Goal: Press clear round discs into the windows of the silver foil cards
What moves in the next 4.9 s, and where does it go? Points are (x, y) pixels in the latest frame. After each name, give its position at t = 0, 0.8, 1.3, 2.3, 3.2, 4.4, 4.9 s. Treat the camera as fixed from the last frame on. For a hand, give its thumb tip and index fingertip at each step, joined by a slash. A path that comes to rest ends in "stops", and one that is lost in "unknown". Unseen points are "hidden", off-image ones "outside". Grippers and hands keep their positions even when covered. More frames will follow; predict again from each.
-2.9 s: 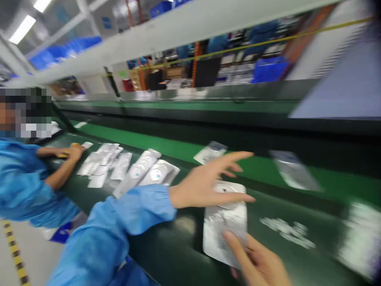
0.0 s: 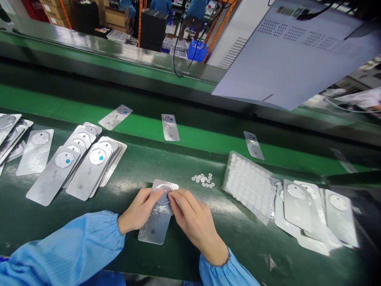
silver foil card: (158, 212) (168, 207) (183, 217) (177, 209) (172, 216) (148, 171) (127, 91)
silver foil card: (115, 117) (115, 117) (115, 117) (115, 117) (115, 117) (115, 117) (41, 93)
small clear round disc: hidden hidden (204, 186) (183, 265) (176, 210) hidden hidden
left hand: (166, 189)/(169, 204) (165, 185)/(169, 195) (168, 185)/(167, 191) (168, 196)/(159, 173) (177, 215)/(179, 201) (172, 141)/(169, 142) (57, 93)/(52, 87)

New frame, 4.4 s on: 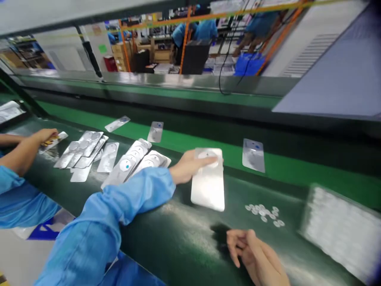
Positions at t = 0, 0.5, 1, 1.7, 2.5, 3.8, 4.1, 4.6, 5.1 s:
silver foil card: (208, 180) (158, 121) stops
silver foil card: (117, 124) (118, 119) (146, 120) (138, 108) (145, 170) (141, 179) stops
silver foil card: (155, 132) (155, 132) (155, 132) (147, 119) hidden hidden hidden hidden hidden
silver foil card: (254, 155) (254, 155) (254, 155) (254, 155) (227, 137) (201, 224) (199, 224) (194, 227) (203, 225)
left hand: (223, 159)/(219, 159) (126, 117)/(123, 113) (151, 123)/(148, 121) (147, 110)/(138, 103) (154, 170)/(144, 154) (208, 207)/(214, 210) (205, 204)/(216, 208) (202, 200)/(210, 204) (208, 199)/(211, 201)

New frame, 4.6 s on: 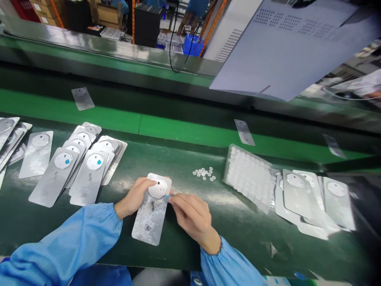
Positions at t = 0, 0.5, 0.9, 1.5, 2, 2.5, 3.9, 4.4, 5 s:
silver foil card: (152, 209) (173, 203) (175, 208) (185, 194) (173, 210) (169, 208) (167, 210) (162, 111) (162, 111)
silver foil card: (244, 132) (244, 132) (244, 132) (244, 132) (244, 132) (244, 132) (244, 132) (244, 132) (214, 137)
small clear round disc: hidden hidden (216, 177) (184, 266) (176, 204) (174, 202) hidden hidden hidden
left hand: (158, 180)/(165, 181) (163, 177)/(167, 178) (161, 177)/(166, 177) (169, 190)/(149, 158) (176, 208)/(180, 203) (176, 205)/(177, 201) (163, 178)/(156, 165) (189, 109)/(182, 103) (217, 133)/(210, 127)
right hand: (175, 199)/(167, 201) outside (217, 185)/(209, 180) (193, 272)/(183, 271) (177, 201)/(175, 211) (175, 200)/(173, 209) (197, 194)/(186, 203) (198, 195)/(183, 199) (219, 189)/(197, 180)

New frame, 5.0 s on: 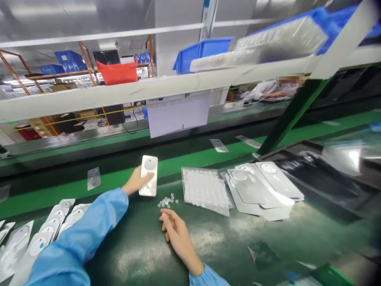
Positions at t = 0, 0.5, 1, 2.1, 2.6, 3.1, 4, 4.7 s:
silver foil card: (148, 176) (139, 227) (137, 231) (134, 224) (132, 226) (133, 225) (131, 234) (130, 229)
small clear round disc: hidden hidden hidden (171, 208) hidden hidden (151, 234) (151, 236)
left hand: (155, 171)/(153, 168) (147, 218)/(153, 219) (143, 224)/(155, 224) (141, 217)/(147, 217) (140, 220)/(131, 202) (141, 221)/(145, 212) (150, 234)/(155, 237) (151, 239)/(154, 233)
right hand: (162, 213)/(158, 213) (150, 240)/(155, 265) (149, 247)/(155, 273) (172, 209)/(171, 211) (161, 275)/(161, 260) (169, 274)/outside (149, 230)/(154, 239) (146, 234)/(155, 248)

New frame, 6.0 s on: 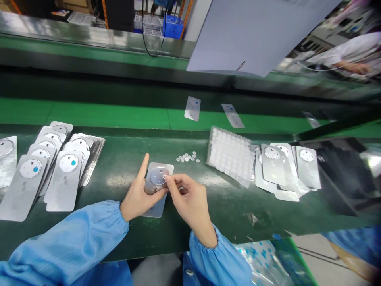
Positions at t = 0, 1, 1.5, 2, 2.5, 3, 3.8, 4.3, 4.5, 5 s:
silver foil card: (157, 190) (153, 191) (59, 90) stops
silver foil card: (192, 108) (192, 108) (192, 108) (184, 130) (153, 199) (154, 204) (150, 208) (150, 207) (158, 200) (293, 155)
left hand: (167, 190)/(146, 154) (159, 165)/(152, 161) unknown
right hand: (167, 177)/(165, 182) (186, 180)/(168, 186) (200, 214)/(189, 218) (213, 198)/(197, 188) (157, 210)/(162, 227) (171, 192)/(161, 184) (178, 196)/(174, 197) (288, 246)/(287, 241) (218, 207)/(211, 204) (321, 160)/(310, 163)

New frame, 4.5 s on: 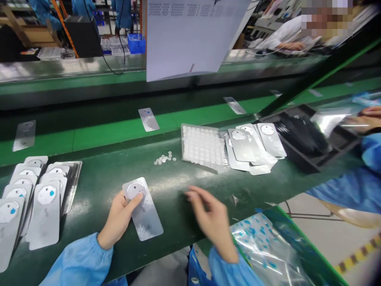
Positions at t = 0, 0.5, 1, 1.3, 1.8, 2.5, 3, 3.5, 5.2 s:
silver foil card: (143, 209) (248, 137) (243, 144) stops
silver foil card: (148, 119) (148, 119) (154, 151) (161, 189) (119, 206) (116, 212) (114, 213) (118, 206) hidden
left hand: (145, 194)/(142, 191) (143, 133)/(131, 124) unknown
right hand: (193, 200)/(190, 199) (262, 137)/(259, 140) (197, 186)/(193, 178) (150, 195)/(145, 203) (149, 196)/(143, 191) (144, 193)/(134, 190) (143, 193)/(135, 195) (246, 212)/(244, 204) (253, 218)/(251, 222)

